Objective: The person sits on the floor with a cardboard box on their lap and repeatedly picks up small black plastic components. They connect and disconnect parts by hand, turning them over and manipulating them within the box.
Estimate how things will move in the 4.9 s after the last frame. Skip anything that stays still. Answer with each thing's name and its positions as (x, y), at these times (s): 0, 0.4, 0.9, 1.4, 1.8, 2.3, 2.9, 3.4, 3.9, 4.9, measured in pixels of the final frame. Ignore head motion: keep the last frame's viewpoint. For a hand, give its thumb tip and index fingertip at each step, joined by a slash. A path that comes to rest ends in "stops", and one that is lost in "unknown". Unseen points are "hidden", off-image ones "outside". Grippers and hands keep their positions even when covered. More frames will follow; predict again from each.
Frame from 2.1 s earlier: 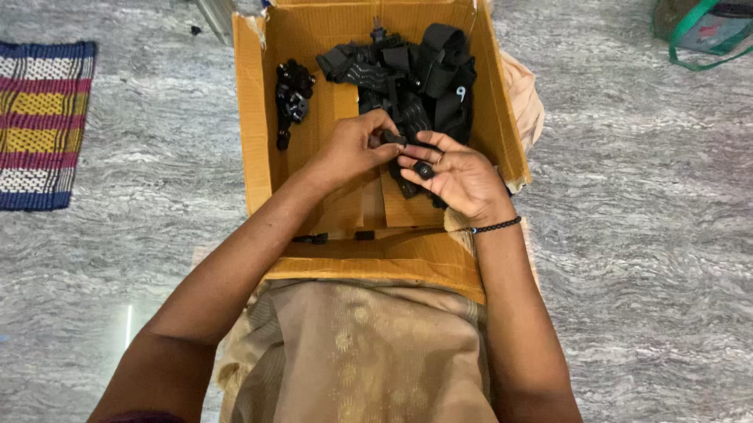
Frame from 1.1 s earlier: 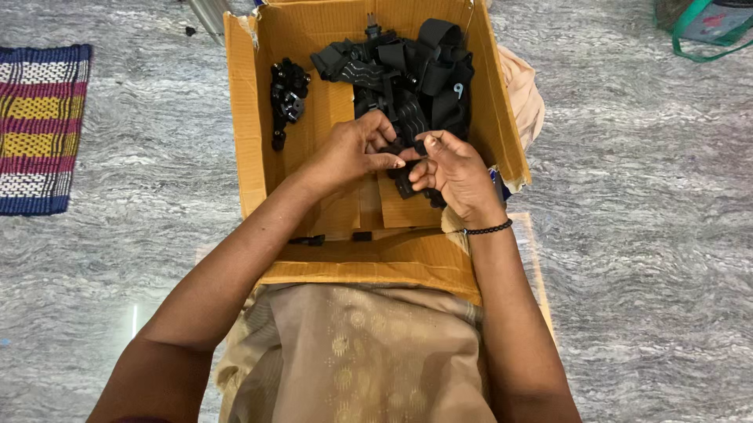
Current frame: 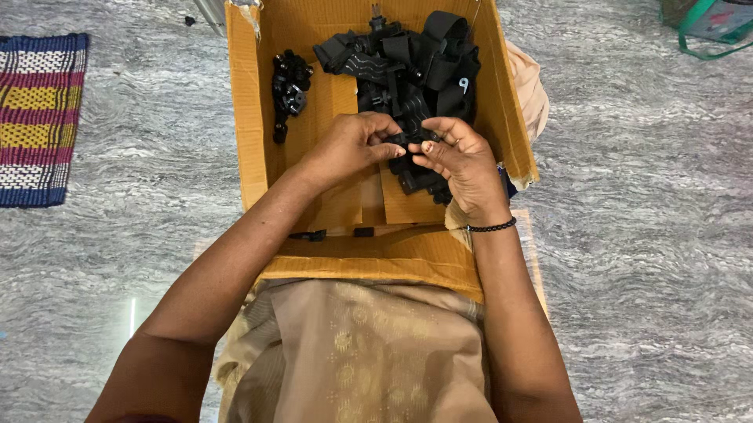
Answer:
small black plastic connector: (399, 139) (398, 138) (398, 146) (317, 80) (300, 68) stops
small black plastic mount adapter: (424, 136) (423, 138) (417, 147) (333, 81) (312, 71) stops
left hand: (403, 153)/(402, 140) (403, 151)/(401, 140) (406, 160)/(402, 145) (330, 98)/(306, 54) (388, 161)/(399, 157) (435, 210)/(437, 203) (397, 159)/(402, 157) (398, 153)/(402, 148) (375, 164)/(392, 152) (429, 147)/(424, 145)
right hand: (427, 141)/(425, 124) (424, 145)/(423, 127) (415, 155)/(413, 136) (424, 148)/(424, 123) (454, 126)/(451, 114) (463, 135)/(457, 127) (468, 128)/(462, 118) (439, 154)/(428, 147) (416, 176)/(417, 150) (461, 130)/(449, 118)

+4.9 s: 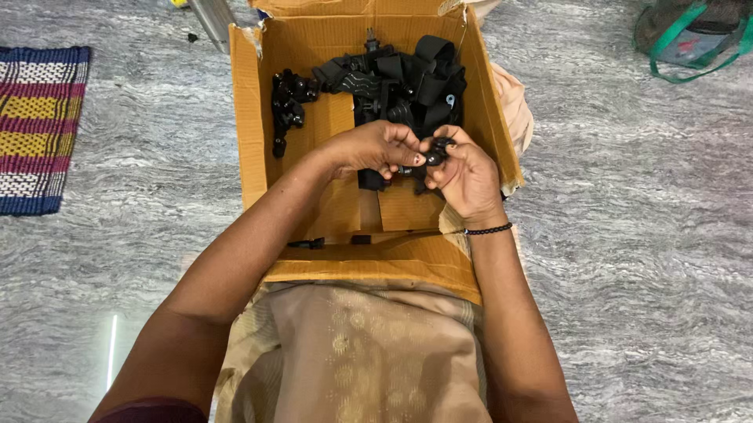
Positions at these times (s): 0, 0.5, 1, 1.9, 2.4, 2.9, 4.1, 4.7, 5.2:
black connector with metal nut: (432, 156) (415, 144) (408, 139) (413, 122) (410, 130) (408, 135) (396, 111) (401, 119) (401, 123)
small black plastic mount adapter: (444, 145) (432, 145) (426, 141) (436, 136) (433, 138) (422, 144) hidden hidden hidden
left hand: (423, 161)/(418, 160) (416, 153)/(412, 142) (407, 155)/(412, 132) (412, 136)/(420, 119) (410, 144)/(415, 125) (416, 151)/(417, 136) (398, 124)/(394, 109) (399, 130)/(396, 113) (399, 134)/(397, 119)
right hand: (452, 145)/(441, 134) (440, 140)/(432, 134) (436, 140)/(426, 134) (443, 141)/(436, 128) (446, 133)/(429, 129) (431, 142)/(419, 150) (428, 178)/(436, 160) (450, 158)/(448, 144) (436, 170)/(441, 147)

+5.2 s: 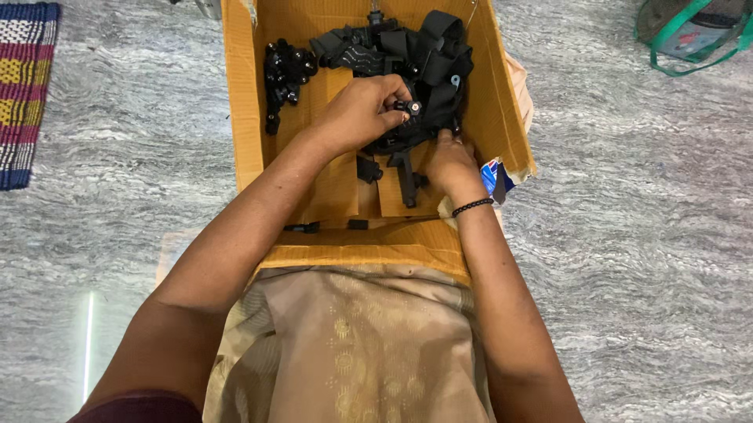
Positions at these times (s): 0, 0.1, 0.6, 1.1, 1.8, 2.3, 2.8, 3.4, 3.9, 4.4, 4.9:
black connector with metal nut: (408, 107) (408, 108) (409, 115) (403, 118) (405, 117) (392, 128) (410, 113) (409, 109) (402, 107) (404, 119) (396, 111)
small black plastic mount piece: hidden hidden (415, 163) (428, 126) stops
left hand: (406, 119)/(404, 102) (405, 120)/(404, 102) (405, 126)/(406, 111) (395, 126)/(404, 112) (405, 122)/(405, 116) (391, 141)/(396, 129) (405, 112)/(408, 101) (412, 119)/(417, 101) (412, 122)/(416, 103) (412, 140)/(417, 116) (400, 120)/(401, 99)
right hand: (437, 157)/(443, 133) (437, 156)/(434, 147) (416, 172)/(413, 159) (425, 134)/(424, 113) (439, 120)/(428, 114) (440, 121)/(430, 108) (435, 128)/(431, 109) stops

